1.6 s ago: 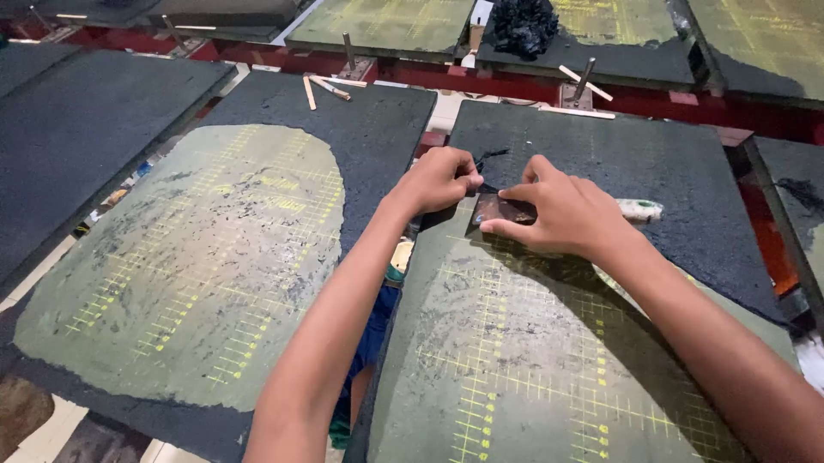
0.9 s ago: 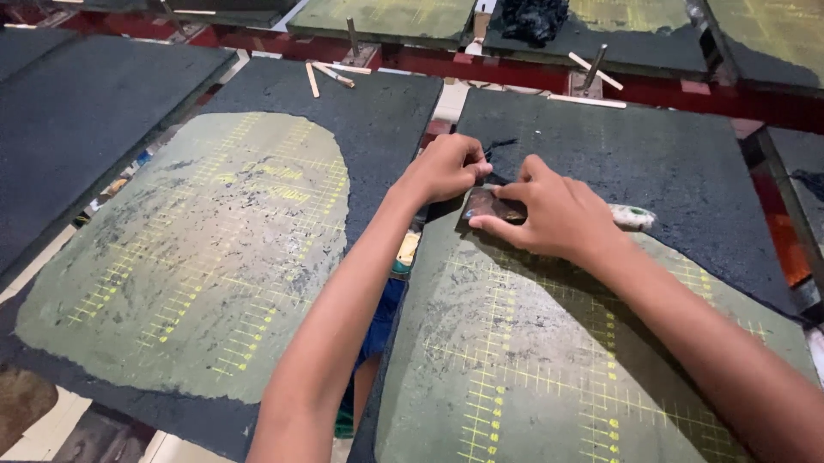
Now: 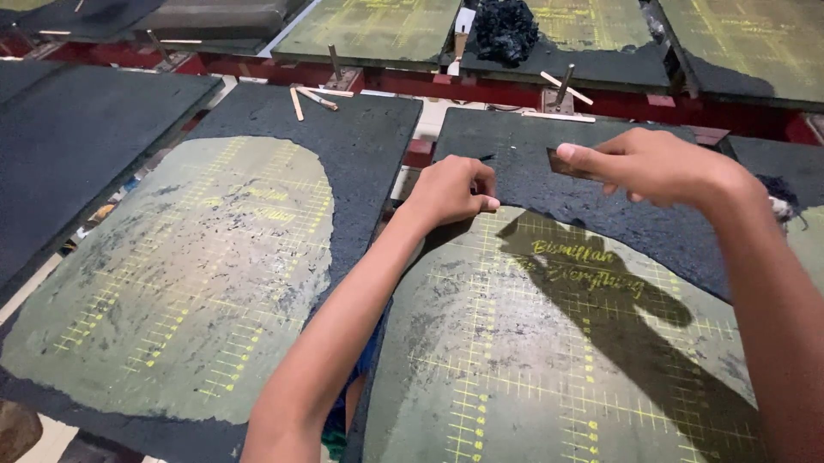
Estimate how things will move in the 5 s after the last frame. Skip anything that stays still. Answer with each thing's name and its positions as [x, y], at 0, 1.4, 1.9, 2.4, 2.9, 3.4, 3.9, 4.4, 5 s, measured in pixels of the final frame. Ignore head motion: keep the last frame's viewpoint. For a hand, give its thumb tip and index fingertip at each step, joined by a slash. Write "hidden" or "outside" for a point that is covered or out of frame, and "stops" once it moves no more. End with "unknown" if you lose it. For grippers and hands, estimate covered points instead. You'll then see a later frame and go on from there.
metal putty scraper with white handle: [618, 174] [519, 218] [526, 219] [526, 214] [523, 213] [522, 213] [526, 208] [531, 212] [523, 212]
left hand: [498, 206]/[488, 204] [492, 184]/[482, 189] [487, 181]/[476, 187] [484, 180]/[478, 186] [488, 180]/[478, 184] stops
right hand: [559, 155]/[580, 170] [503, 225]/[494, 211] [510, 220]/[499, 211] [511, 217]/[505, 211] [505, 215]/[502, 211] [506, 217]/[501, 212] [512, 208]/[508, 207] [525, 210]/[522, 208] [506, 214]/[500, 205]

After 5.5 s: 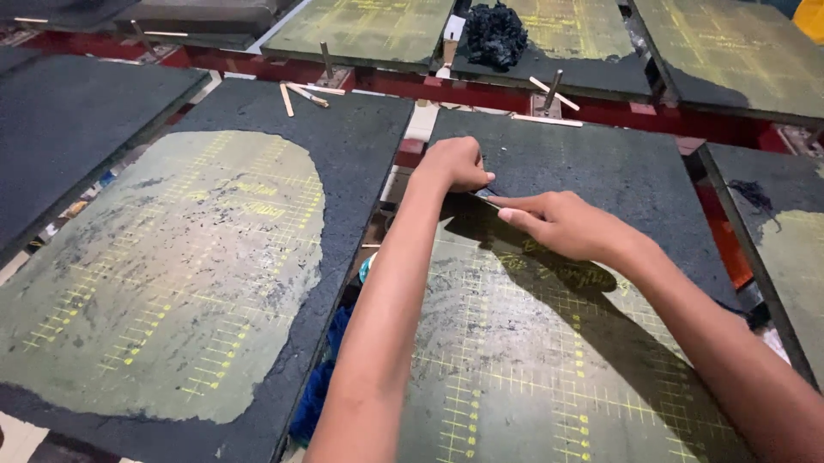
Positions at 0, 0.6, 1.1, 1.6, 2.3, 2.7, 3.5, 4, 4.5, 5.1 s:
metal putty scraper with white handle: [515, 211] [508, 208] [517, 217] [511, 224] [516, 243] [519, 245] [520, 244] [516, 228] [508, 227] [515, 224]
dark rubbery coating strip: [483, 186] [482, 186] [485, 188] [483, 187] [479, 184] [487, 193] [495, 202] stops
left hand: [484, 179]/[471, 184] [480, 178]/[471, 181] [488, 179]/[473, 185] [489, 178]/[474, 184] [486, 147]/[481, 177] [511, 187]/[509, 154] [500, 194]/[489, 189] stops
right hand: [507, 215]/[496, 207] [495, 213]/[484, 207] [507, 223]/[496, 211] [500, 229]/[490, 212] [507, 256]/[499, 226] [508, 255]/[503, 228] [511, 257]/[506, 226] [508, 236]/[507, 220] [504, 232]/[501, 218] [510, 230]/[507, 215]

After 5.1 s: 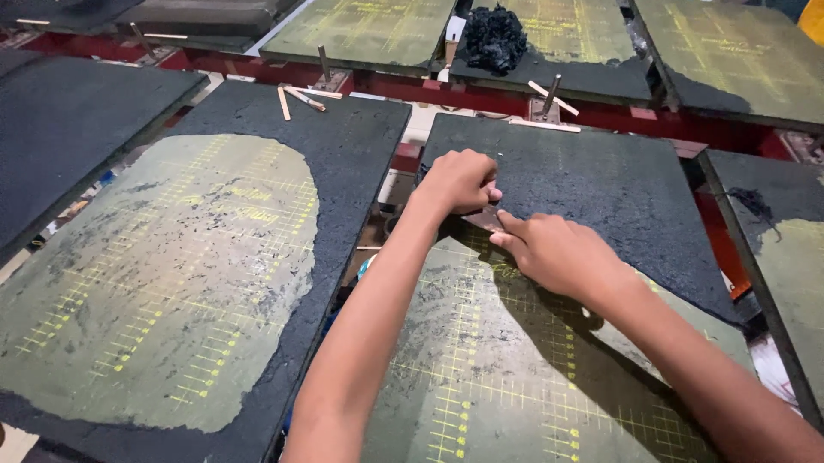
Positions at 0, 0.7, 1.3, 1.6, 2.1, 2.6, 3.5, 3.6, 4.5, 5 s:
metal putty scraper with white handle: [507, 230] [518, 234] [535, 250] [530, 250] [480, 262] [434, 234] [418, 240] [421, 239] [428, 234] [409, 239]
dark rubbery coating strip: [487, 202] [488, 203] [457, 200] [457, 200] [442, 204] [396, 216] stops
left hand: [495, 193]/[482, 189] [497, 192]/[483, 189] [485, 116]/[484, 141] [474, 149]/[450, 147] [398, 200]/[408, 193] [392, 184]/[402, 200] [365, 167]/[375, 176] [360, 164]/[365, 182] [361, 156]/[340, 188] [365, 158]/[353, 185]
right hand: [502, 237]/[500, 221] [518, 241]/[518, 228] [548, 266]/[538, 240] [574, 280]/[538, 240] [497, 290]/[500, 272] [468, 253]/[470, 263] [440, 258]/[451, 263] [441, 252]/[448, 261] [453, 253]/[459, 267] [443, 249]/[451, 270]

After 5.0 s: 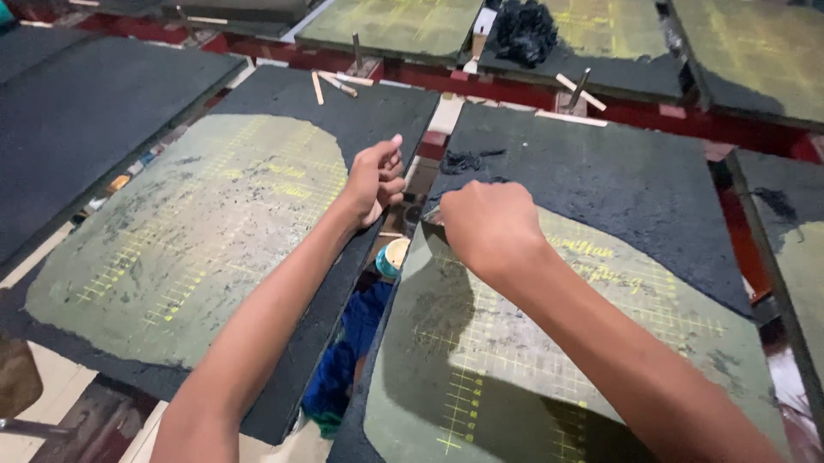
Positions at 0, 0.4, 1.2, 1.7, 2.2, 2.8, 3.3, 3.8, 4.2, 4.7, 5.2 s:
metal putty scraper with white handle: [440, 216] [419, 197] [445, 212] [430, 215] [440, 221] [446, 240] [442, 214] [467, 218] [467, 221] [467, 223] [472, 227]
left hand: [402, 137]/[389, 163] [400, 135]/[396, 165] [401, 135]/[397, 165] [400, 134]/[397, 163] [401, 135]/[399, 163] [401, 134]/[398, 162] [391, 133]/[386, 156] [443, 198]/[434, 198] [433, 246]/[406, 236] stops
right hand: [472, 227]/[479, 247] [456, 202]/[460, 219] [481, 216]/[485, 240] [465, 222]/[471, 248] [471, 232]/[477, 256] [447, 266]/[429, 263] [475, 224]/[480, 244] [480, 249]/[465, 225] [479, 245]/[477, 238] [475, 247]/[462, 218] [503, 247]/[463, 221]

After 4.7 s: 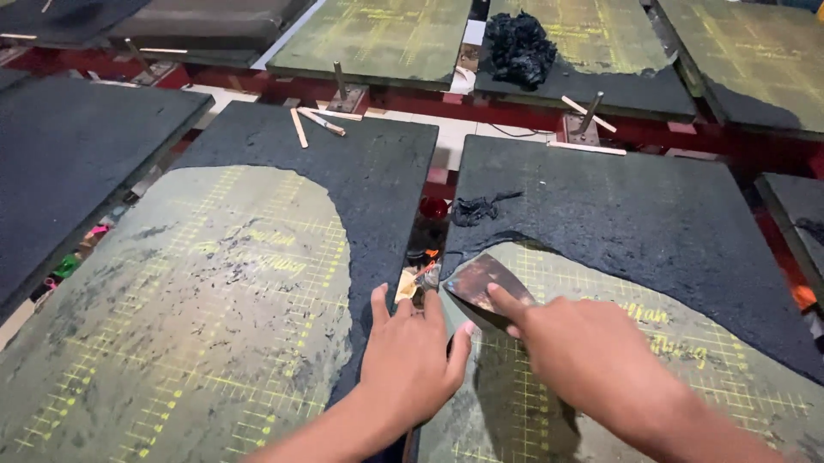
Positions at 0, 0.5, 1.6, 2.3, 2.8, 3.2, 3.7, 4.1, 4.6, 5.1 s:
metal putty scraper with white handle: [505, 298] [515, 306] [489, 288] [499, 298] [460, 283] [490, 238] [492, 304] [488, 284] [507, 294] [546, 320]
left hand: [472, 327]/[433, 302] [471, 328]/[432, 306] [469, 326]/[426, 337] [470, 325]/[425, 337] [471, 331]/[428, 331] [466, 334]/[427, 333] [467, 328]/[423, 329] [470, 328]/[425, 325] [445, 321]/[439, 288] [459, 268]/[450, 270]
right hand: [520, 331]/[496, 290] [561, 338]/[499, 296] [523, 319]/[506, 311] [510, 325]/[494, 294] [491, 306]/[465, 299] [495, 283]/[496, 297] [514, 336]/[513, 323] [528, 319]/[489, 288] [531, 341]/[528, 317] [582, 346]/[565, 327]

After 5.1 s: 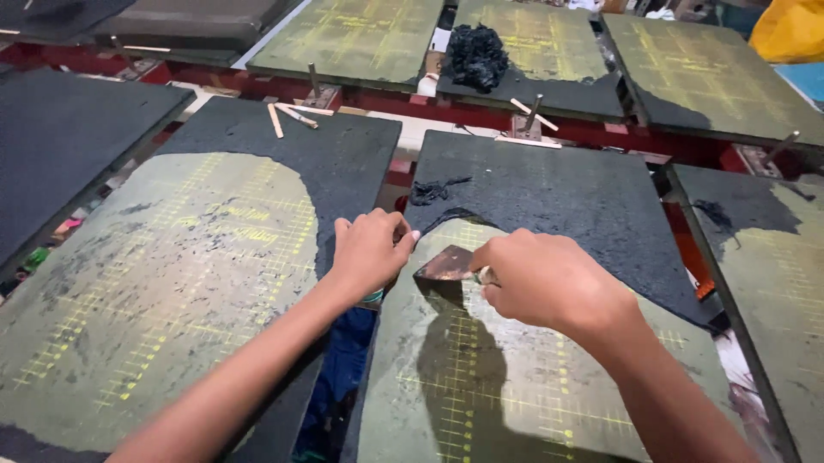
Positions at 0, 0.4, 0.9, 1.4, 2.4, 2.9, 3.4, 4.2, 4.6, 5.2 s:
metal putty scraper with white handle: [469, 269] [474, 270] [473, 270] [476, 270] [481, 256] [473, 249] [466, 250] [494, 235] [513, 241] [508, 247]
dark rubbery coating strip: [444, 216] [447, 217] [442, 219] [439, 218] [450, 218] [448, 217] [448, 218] [442, 217] [456, 215] [466, 217]
left hand: [410, 237]/[403, 241] [409, 242]/[405, 242] [407, 235]/[394, 238] [405, 213]/[398, 228] [420, 227]/[414, 231] [427, 223]/[415, 232] [426, 222]/[413, 230] [426, 215]/[396, 227] [450, 209]/[412, 198] [465, 207]/[439, 206]
right hand: [492, 284]/[485, 276] [490, 287]/[490, 273] [497, 294]/[490, 276] [501, 288]/[486, 261] [482, 275]/[487, 252] [470, 262]/[477, 243] [461, 263]/[471, 245] [491, 250]/[502, 230] [521, 263]/[521, 244] [515, 269]/[517, 243]

